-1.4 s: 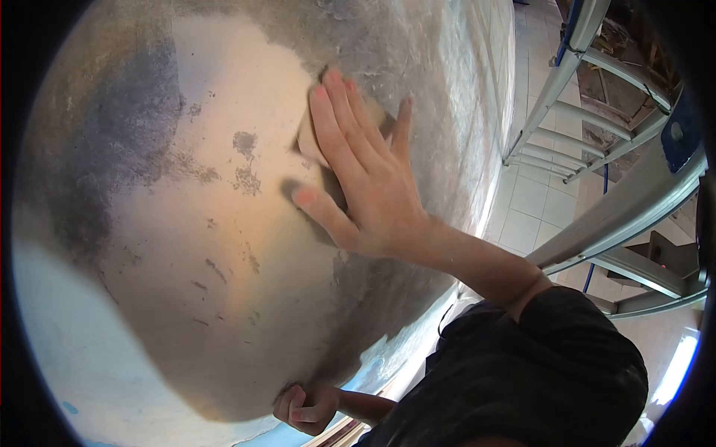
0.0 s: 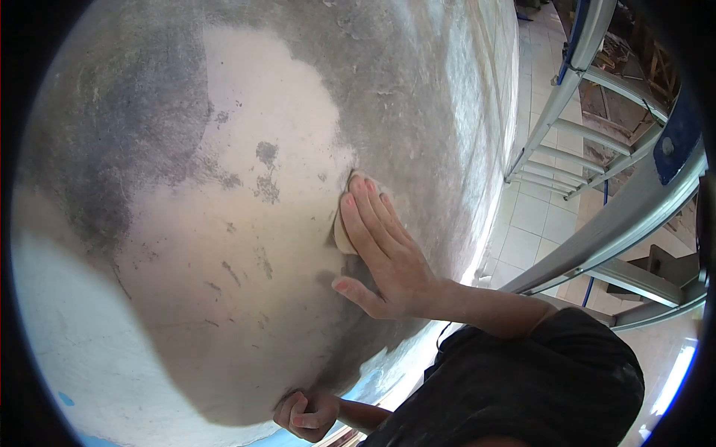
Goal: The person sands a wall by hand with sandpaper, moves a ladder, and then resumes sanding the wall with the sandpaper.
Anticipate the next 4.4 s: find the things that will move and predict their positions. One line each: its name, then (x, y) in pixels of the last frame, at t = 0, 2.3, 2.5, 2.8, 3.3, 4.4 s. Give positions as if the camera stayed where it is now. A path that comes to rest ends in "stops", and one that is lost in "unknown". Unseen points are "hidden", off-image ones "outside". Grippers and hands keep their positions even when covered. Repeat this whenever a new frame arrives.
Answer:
beige sandpaper piece: (358, 216) hidden (366, 164) (366, 190) (362, 147) (362, 212)

